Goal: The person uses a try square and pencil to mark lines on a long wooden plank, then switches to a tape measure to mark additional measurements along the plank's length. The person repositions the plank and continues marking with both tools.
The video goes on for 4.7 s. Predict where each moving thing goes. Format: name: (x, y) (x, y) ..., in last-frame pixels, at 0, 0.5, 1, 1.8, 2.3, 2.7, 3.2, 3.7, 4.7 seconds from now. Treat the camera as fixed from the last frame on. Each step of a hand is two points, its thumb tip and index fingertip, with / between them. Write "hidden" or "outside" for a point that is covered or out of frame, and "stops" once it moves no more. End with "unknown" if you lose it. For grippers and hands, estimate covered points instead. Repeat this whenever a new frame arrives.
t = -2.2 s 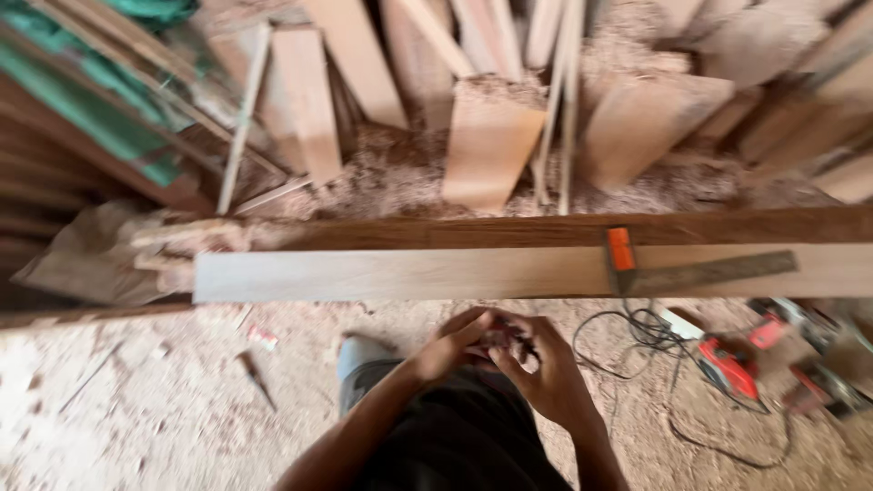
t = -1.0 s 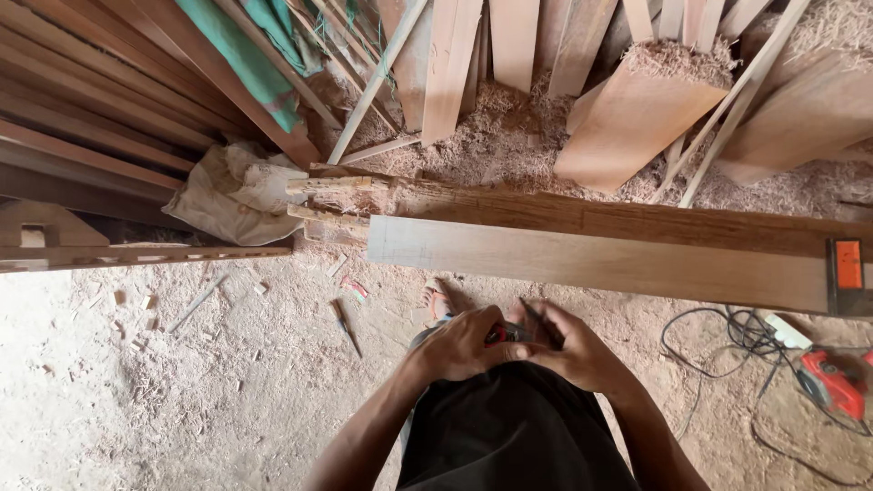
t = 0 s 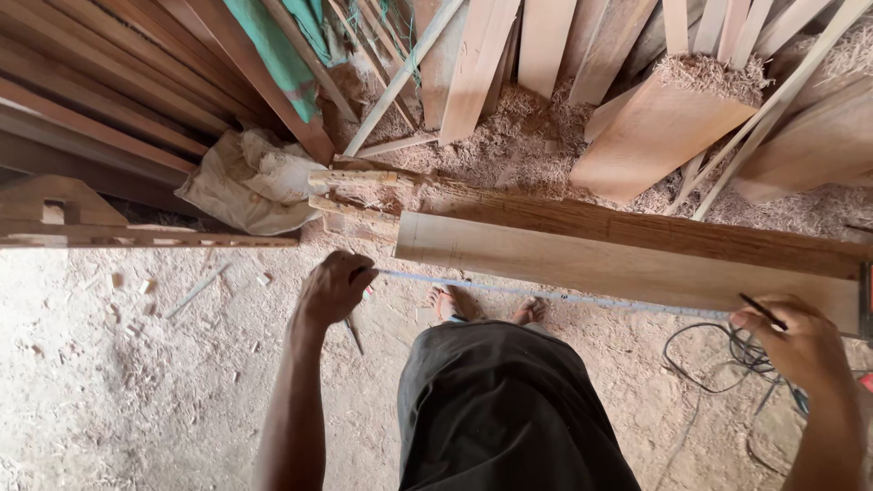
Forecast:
red and black tape measure: (359, 274) (386, 260) (391, 257) (391, 254) (392, 251) (395, 247) (406, 245) (419, 241) (416, 242)
black marking pencil: (764, 312) (760, 302) (764, 301) (768, 304) (796, 297) (786, 289) (778, 285) (775, 289) (786, 292)
left hand: (376, 269)/(370, 267) (396, 256)/(393, 259) (403, 254)/(397, 256) (401, 252)/(397, 262) (404, 250)/(394, 255) stops
right hand: (734, 316)/(747, 318) (731, 304)/(749, 304) (729, 305)/(746, 311) (728, 307)/(745, 312) (764, 299)/(770, 297) (727, 287)/(734, 293) (736, 281)/(722, 293) (733, 287)/(730, 299) (738, 284)/(725, 290)

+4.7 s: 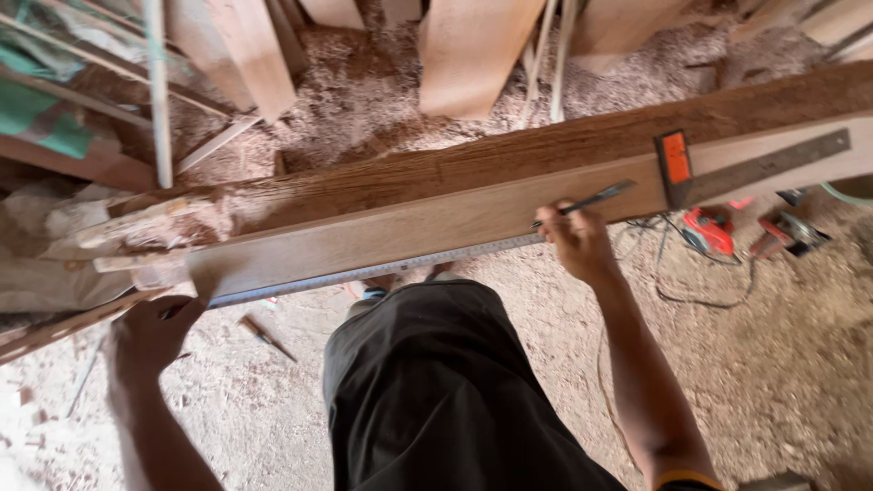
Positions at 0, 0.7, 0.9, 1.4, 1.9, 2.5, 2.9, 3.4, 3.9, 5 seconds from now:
red and black tape measure: (173, 312) (173, 313) (175, 313) (164, 312) (155, 311) (153, 314) (160, 313) (165, 309) (166, 309) (149, 317)
black marking pencil: (587, 203) (561, 247) (559, 246) (502, 260) (450, 272) (441, 275) (443, 275) (445, 271) (445, 272) (453, 236)
left hand: (203, 304)/(193, 305) (202, 303)/(201, 299) (202, 304)/(197, 306) (190, 300)/(187, 305) (185, 301)/(185, 302) (182, 302)/(180, 304) (188, 300)/(183, 303) (186, 303)/(181, 309) (179, 307)/(176, 308) (186, 304)/(180, 308)
right hand: (544, 211)/(539, 218) (528, 241)/(542, 234) (523, 242)/(538, 235) (464, 254)/(481, 245) (414, 267)/(430, 255) (403, 270)/(422, 262) (405, 269)/(426, 262) (410, 269)/(431, 258) (410, 266)/(429, 258) (416, 243)/(417, 251)

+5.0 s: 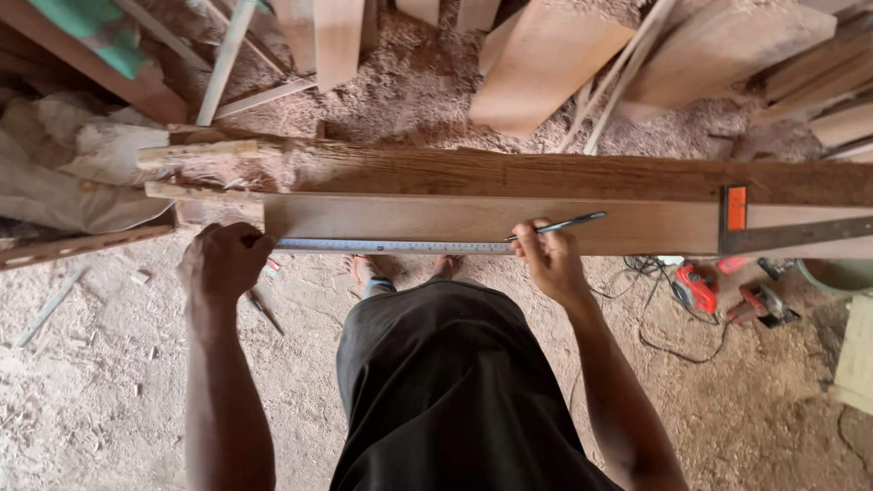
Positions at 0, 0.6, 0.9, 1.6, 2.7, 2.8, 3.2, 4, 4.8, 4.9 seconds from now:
red and black tape measure: (250, 240) (256, 238) (256, 239) (249, 238) (271, 248) (272, 246) (248, 238) (236, 243) (223, 237) (225, 237)
black marking pencil: (557, 226) (557, 227) (558, 228) (583, 242) (629, 248) (632, 249) (641, 246) (634, 248) (541, 236) (542, 235)
left hand: (273, 238)/(261, 242) (273, 238)/(266, 239) (275, 238)/(267, 239) (270, 238)/(261, 236) (292, 248)/(282, 241) (294, 245)/(288, 237) (267, 232)/(253, 232) (260, 236)/(242, 238) (251, 235)/(246, 231) (251, 235)/(246, 231)
right hand: (521, 225)/(513, 234) (524, 231)/(521, 237) (524, 232)/(521, 236) (573, 243)/(570, 255) (590, 247)/(589, 244) (589, 252)/(587, 249) (597, 249)/(599, 244) (590, 250)/(590, 248) (502, 242)/(499, 241) (502, 240)/(499, 239)

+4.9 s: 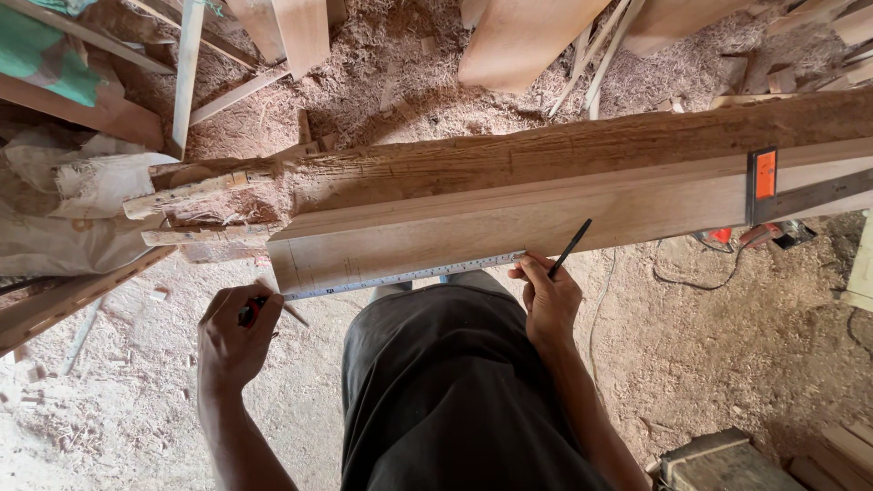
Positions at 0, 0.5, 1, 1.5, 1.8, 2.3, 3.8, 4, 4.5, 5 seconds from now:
red and black tape measure: (251, 312) (266, 301) (278, 288) (280, 281) (272, 284) (261, 319) (245, 208) (243, 217) stops
black marking pencil: (569, 250) (574, 245) (568, 248) (566, 253) (562, 258) (648, 263) hidden hidden (537, 285) (567, 257)
try square with orange handle: (802, 198) (802, 198) (802, 198) (802, 198) (802, 198) (802, 198) hidden (663, 282) (394, 317) (416, 280)
left hand: (275, 301)/(269, 295) (279, 293)/(269, 294) (287, 288)/(273, 291) (284, 294)/(271, 297) (284, 295)/(265, 299) (306, 338)/(277, 331) (248, 224)/(232, 215) (245, 248)/(248, 244) (368, 326)/(351, 321) (385, 283)/(358, 273)
right hand: (528, 260)/(524, 256) (527, 260)/(527, 253) (529, 259)/(527, 254) (527, 262)/(526, 259) (519, 264)/(520, 260) (615, 270)/(603, 268) unknown

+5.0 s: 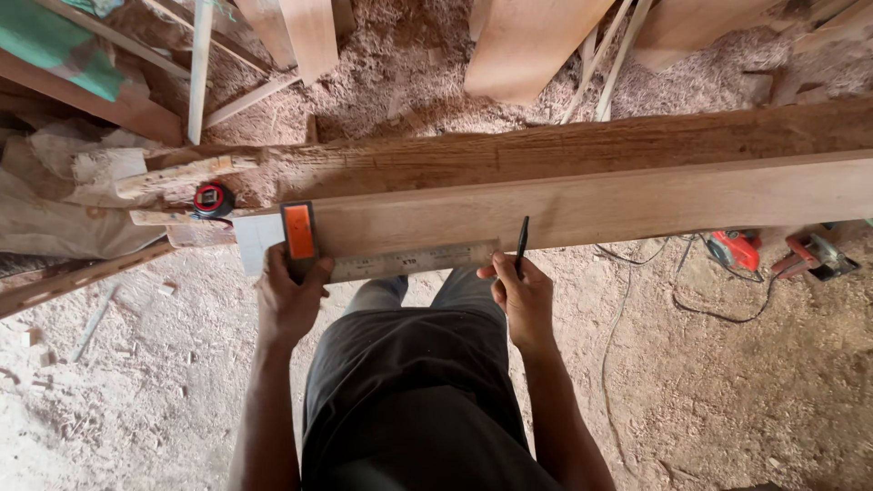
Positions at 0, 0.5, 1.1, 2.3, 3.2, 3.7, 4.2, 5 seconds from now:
black marking pencil: (521, 247) (522, 246) (521, 249) (508, 244) (493, 244) (490, 244) (499, 239) (499, 243)
left hand: (327, 262)/(302, 251) (339, 261)/(305, 257) stops
right hand: (498, 255)/(490, 263) (500, 253)/(493, 260) (502, 255)/(495, 266) (464, 246)/(463, 244) (450, 247)/(450, 245) (450, 249)/(449, 243) (458, 243)/(456, 244) (459, 248)/(459, 245)

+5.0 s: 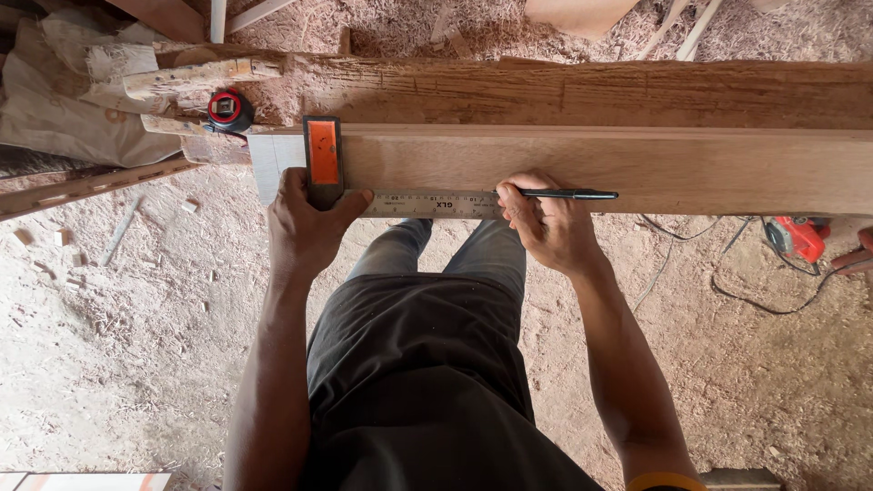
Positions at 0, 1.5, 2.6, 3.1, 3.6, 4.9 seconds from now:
black marking pencil: (555, 194) (564, 192) (643, 258) (698, 273) (711, 271) (706, 205)
try square with orange handle: (401, 203) (401, 205) (436, 212) (529, 218) (542, 217) (538, 215)
left hand: (366, 196)/(327, 192) (366, 195)/(326, 191) (395, 209)/(353, 202) (488, 212)/(443, 202) (497, 210)/(454, 205) (508, 204)/(463, 199)
right hand: (504, 194)/(504, 190) (511, 189)/(509, 189) (625, 210)/(628, 200) (669, 230)/(684, 225) (683, 228)/(701, 220) (652, 202)/(645, 196)

